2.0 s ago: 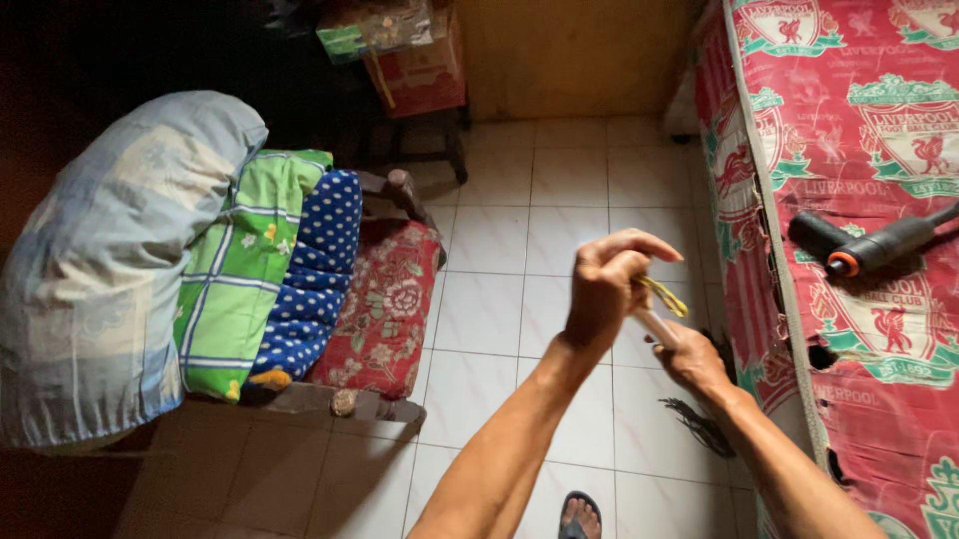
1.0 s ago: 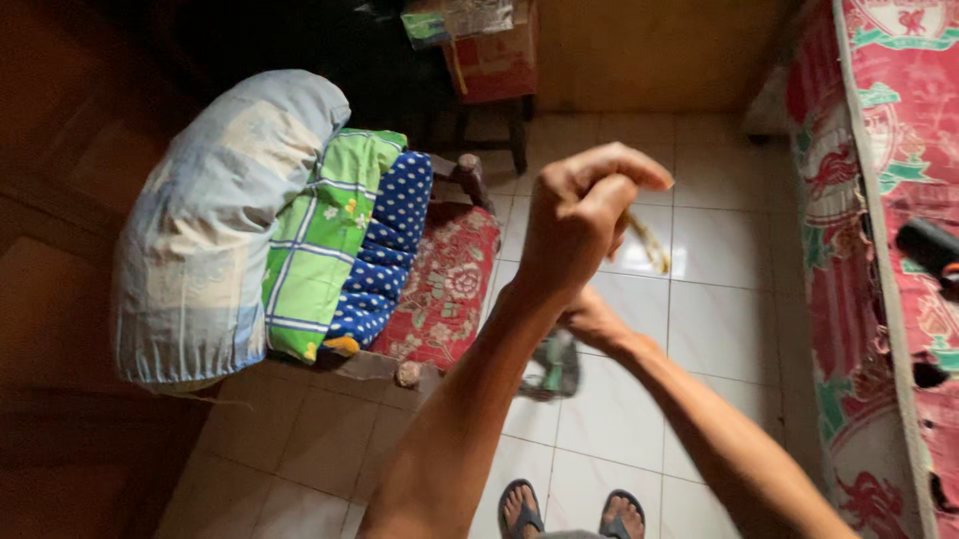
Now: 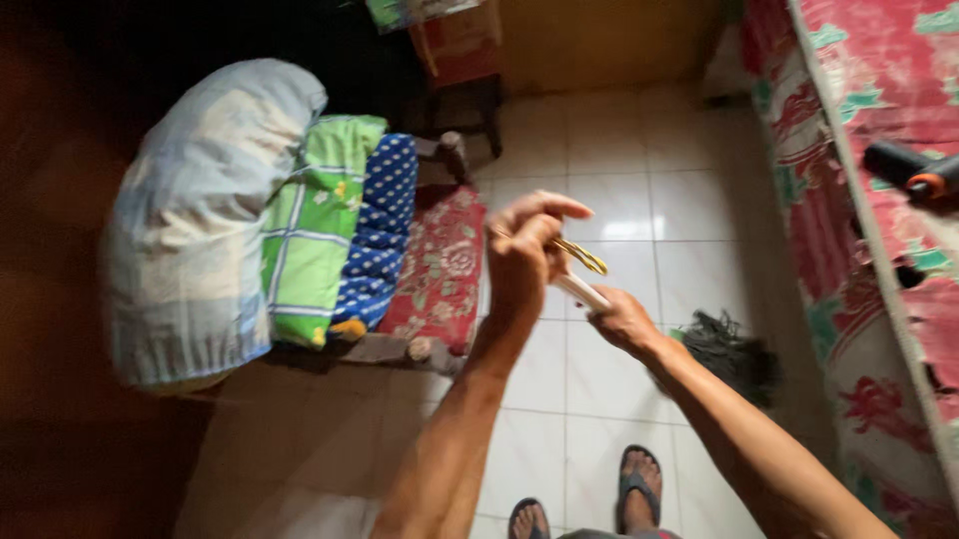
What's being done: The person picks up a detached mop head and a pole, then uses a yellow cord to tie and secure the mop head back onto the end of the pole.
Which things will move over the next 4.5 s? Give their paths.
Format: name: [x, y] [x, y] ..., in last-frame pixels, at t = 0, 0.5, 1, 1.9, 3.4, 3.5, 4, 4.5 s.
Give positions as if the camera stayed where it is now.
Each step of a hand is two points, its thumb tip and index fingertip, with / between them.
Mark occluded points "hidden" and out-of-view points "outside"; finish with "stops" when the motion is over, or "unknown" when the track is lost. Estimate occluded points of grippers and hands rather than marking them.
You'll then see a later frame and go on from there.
string mop with white pole and yellow cord loop: [590, 296] [505, 315] [898, 398] [902, 306] [940, 429] [906, 366] [783, 276] [941, 469]
left hand: [547, 228]/[579, 220] [496, 240]/[531, 233] outside outside outside outside [925, 211]/outside outside
right hand: [595, 313]/[581, 302] [480, 317]/[477, 317] [819, 403]/[810, 387] [862, 315]/[839, 319] [862, 445]/[866, 434] [837, 383]/[836, 369] [724, 260]/[720, 254] [849, 477]/[851, 472]

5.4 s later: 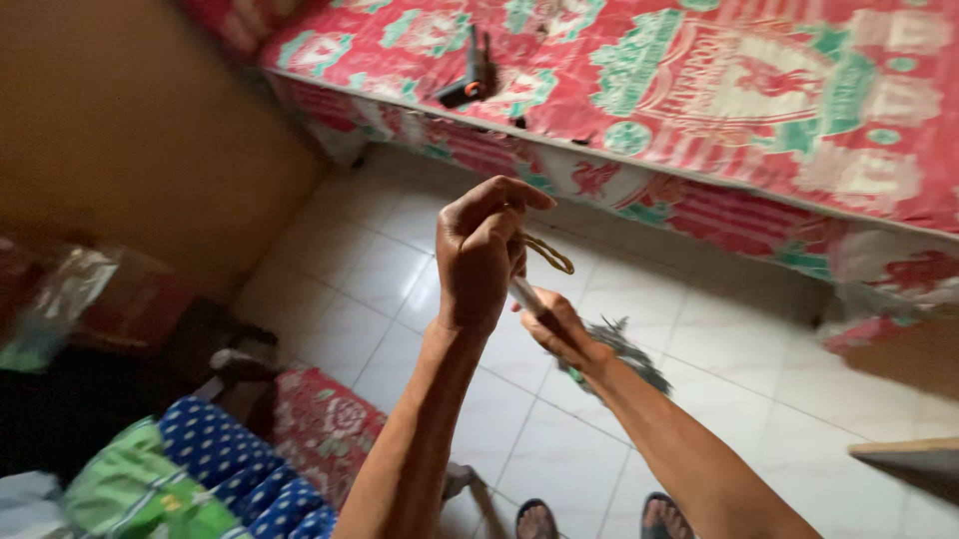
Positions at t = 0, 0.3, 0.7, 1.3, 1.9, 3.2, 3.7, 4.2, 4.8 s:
string mop with white pole and yellow cord loop: [529, 298] [442, 305] [601, 296] [944, 344] outside outside outside outside outside
left hand: [509, 222]/[543, 212] [417, 228]/[445, 219] [631, 190]/[666, 191] outside outside outside outside outside outside
right hand: [529, 318]/[519, 313] [446, 320]/[444, 316] [587, 316]/[583, 311] [892, 351]/[894, 339] outside outside outside outside outside

